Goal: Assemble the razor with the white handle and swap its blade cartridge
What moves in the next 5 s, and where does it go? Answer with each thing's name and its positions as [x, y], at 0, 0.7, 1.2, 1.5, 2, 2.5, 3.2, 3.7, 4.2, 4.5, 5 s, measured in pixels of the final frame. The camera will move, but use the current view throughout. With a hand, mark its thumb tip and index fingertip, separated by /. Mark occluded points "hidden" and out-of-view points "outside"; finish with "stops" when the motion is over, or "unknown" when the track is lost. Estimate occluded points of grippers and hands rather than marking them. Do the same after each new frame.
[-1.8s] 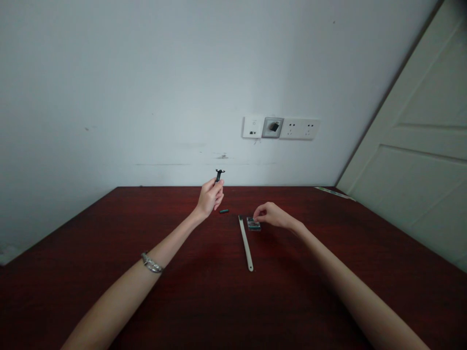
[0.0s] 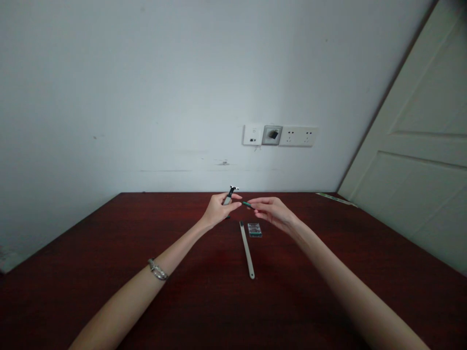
white and black razor handle: [228, 198] [229, 199] [223, 194] [223, 193] [224, 195] [222, 193] [218, 189] [241, 199] [243, 202] stops
black and green blade cartridge: [247, 204] [247, 206] [243, 197] [243, 197] [243, 198] [242, 198] [247, 184] [245, 185] [243, 188] stops
left hand: [241, 204]/[240, 199] [241, 201]/[239, 203] [237, 195]/[233, 198] [237, 195]/[233, 197] [238, 195]/[234, 198] [237, 194]/[232, 197] [219, 181]/[229, 187] [246, 200]/[243, 205] [250, 204]/[246, 208] [250, 204]/[248, 209] [247, 203]/[249, 214]
right hand: [252, 206]/[249, 203] [250, 207]/[245, 205] [250, 204]/[247, 197] [249, 202]/[246, 196] [250, 202]/[247, 197] [249, 202]/[246, 196] [254, 188]/[251, 184] [253, 189]/[249, 185] [251, 191]/[246, 187] stops

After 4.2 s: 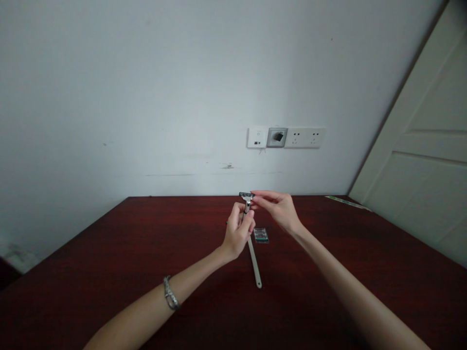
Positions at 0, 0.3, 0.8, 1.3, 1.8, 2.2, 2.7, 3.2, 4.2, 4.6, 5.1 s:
white and black razor handle: [247, 209] [247, 211] [247, 211] [247, 211] [247, 211] [248, 211] [247, 212] [247, 212] [243, 209] [237, 206] [238, 206]
black and green blade cartridge: [246, 194] [246, 195] [246, 195] [246, 195] [245, 196] [245, 197] [246, 197] [246, 198] [241, 193] [235, 185] [234, 184]
left hand: [254, 211]/[250, 215] [254, 211]/[252, 216] [251, 210]/[253, 221] [250, 211]/[253, 221] [250, 210]/[253, 221] [250, 211]/[253, 222] [250, 212]/[253, 223] [250, 212]/[252, 224] [246, 206]/[249, 216] [240, 199]/[245, 201] [243, 198]/[238, 199]
right hand: [254, 198]/[250, 194] [254, 199]/[249, 194] [255, 200]/[250, 194] [255, 199]/[250, 195] [255, 200]/[250, 195] [254, 200]/[250, 198] [255, 201]/[251, 202] [255, 203]/[249, 203] [259, 198]/[255, 193] [265, 194]/[260, 191] [253, 213]/[251, 218]

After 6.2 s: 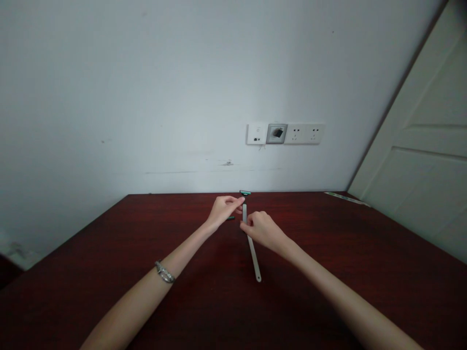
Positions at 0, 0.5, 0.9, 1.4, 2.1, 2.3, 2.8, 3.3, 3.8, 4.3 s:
white and black razor handle: [244, 211] [239, 237] [238, 239] [239, 239] [237, 243] stops
black and green blade cartridge: [245, 193] [236, 221] [236, 222] [236, 222] [231, 225] stops
black and green blade cartridge: [231, 218] [231, 218] [231, 218] [231, 218] [231, 218] [231, 218] [231, 217] [230, 216] [241, 208] [249, 211]
left hand: [243, 199]/[241, 204] [225, 195]/[225, 199] [225, 197]/[226, 201] [227, 199]/[227, 205] [227, 210]/[226, 213] [226, 217]/[226, 217] [228, 219]/[229, 219] [226, 217]/[227, 219] [236, 210]/[236, 210] [244, 213]/[245, 214]
right hand: [244, 224]/[248, 232] [241, 248]/[243, 251] [239, 249]/[241, 250] [237, 249]/[241, 250] [247, 222]/[258, 234] [261, 207]/[271, 220] [265, 204]/[273, 216] [265, 205]/[271, 216] [261, 207]/[257, 207] [255, 214]/[253, 211]

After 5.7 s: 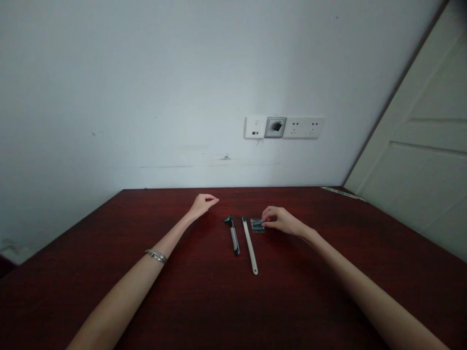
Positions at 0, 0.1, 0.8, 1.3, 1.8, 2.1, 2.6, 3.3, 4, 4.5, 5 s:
white and black razor handle: [234, 237] [234, 237] [234, 237] [234, 237] [234, 237] [234, 237] [234, 237] [231, 236] [326, 226] [333, 232] [333, 234]
black and green blade cartridge: [228, 219] [228, 219] [228, 219] [228, 219] [228, 219] [228, 219] [228, 219] [227, 219] [316, 210] [321, 217] [320, 217]
left hand: [218, 200]/[218, 201] [218, 200]/[218, 202] [218, 201]/[218, 203] [218, 202]/[218, 204] [217, 202]/[218, 203] [218, 202]/[219, 204] [217, 214]/[219, 217] [212, 215]/[215, 218] [252, 241]/[246, 241] [256, 245]/[249, 243] [255, 245]/[250, 245]
right hand: [262, 224]/[264, 224] [262, 224]/[263, 225] [262, 225]/[262, 225] [262, 225]/[262, 225] [263, 219]/[263, 220] [259, 215]/[259, 217] [234, 241]/[242, 245] [227, 246]/[232, 244] [328, 232]/[336, 245] [335, 240]/[341, 247] [334, 240]/[341, 248]

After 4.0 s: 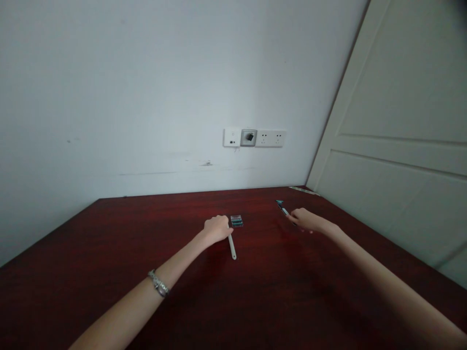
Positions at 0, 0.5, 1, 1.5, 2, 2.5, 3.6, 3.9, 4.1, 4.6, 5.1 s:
long white cleaning brush: [231, 239] [231, 239] [230, 237] [236, 225] [254, 212] [261, 210] [304, 224] stops
clear plastic cartridge case: [236, 221] [236, 221] [236, 221] [236, 221] [236, 221] [236, 221] [236, 221] [236, 221] [238, 220] [239, 220] [247, 221]
left hand: [231, 229]/[226, 231] [235, 232]/[229, 233] [233, 233]/[230, 234] [241, 220]/[236, 227] [258, 209]/[253, 216] [266, 208]/[262, 215] [246, 208]/[243, 210] [246, 222]/[242, 213] [244, 225]/[240, 213] [239, 228]/[238, 219] [247, 228]/[247, 219]
right hand: [286, 216]/[292, 226] [292, 222]/[297, 228] [291, 223]/[297, 229] [279, 218]/[288, 227] [257, 231]/[265, 240] [266, 230]/[270, 237] [312, 235]/[322, 240] [310, 233]/[319, 238] [311, 235]/[319, 238] [307, 223]/[319, 230] [283, 227]/[278, 217]

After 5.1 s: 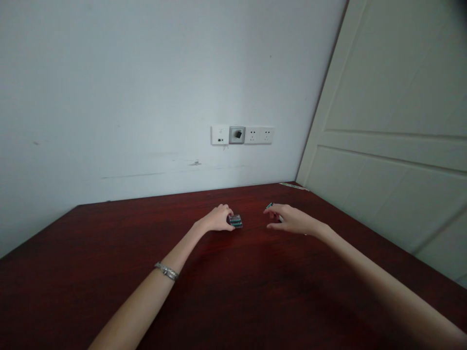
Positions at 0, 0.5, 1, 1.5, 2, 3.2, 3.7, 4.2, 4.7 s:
clear plastic cartridge case: [235, 222] [258, 226] [281, 212] [300, 211] [295, 212] [295, 217] stops
left hand: [233, 229]/[234, 220] [258, 237]/[255, 224] [260, 227]/[258, 215] [241, 217]/[240, 216] [233, 217]/[234, 218] [180, 221]/[179, 213] [181, 221]/[181, 214] unknown
right hand: [269, 226]/[265, 216] [264, 235]/[258, 222] [285, 220]/[282, 210] [307, 216]/[299, 208] [304, 216]/[293, 207] [219, 219]/[218, 213] [226, 219]/[220, 215] [229, 220]/[221, 215] [255, 204]/[248, 197]

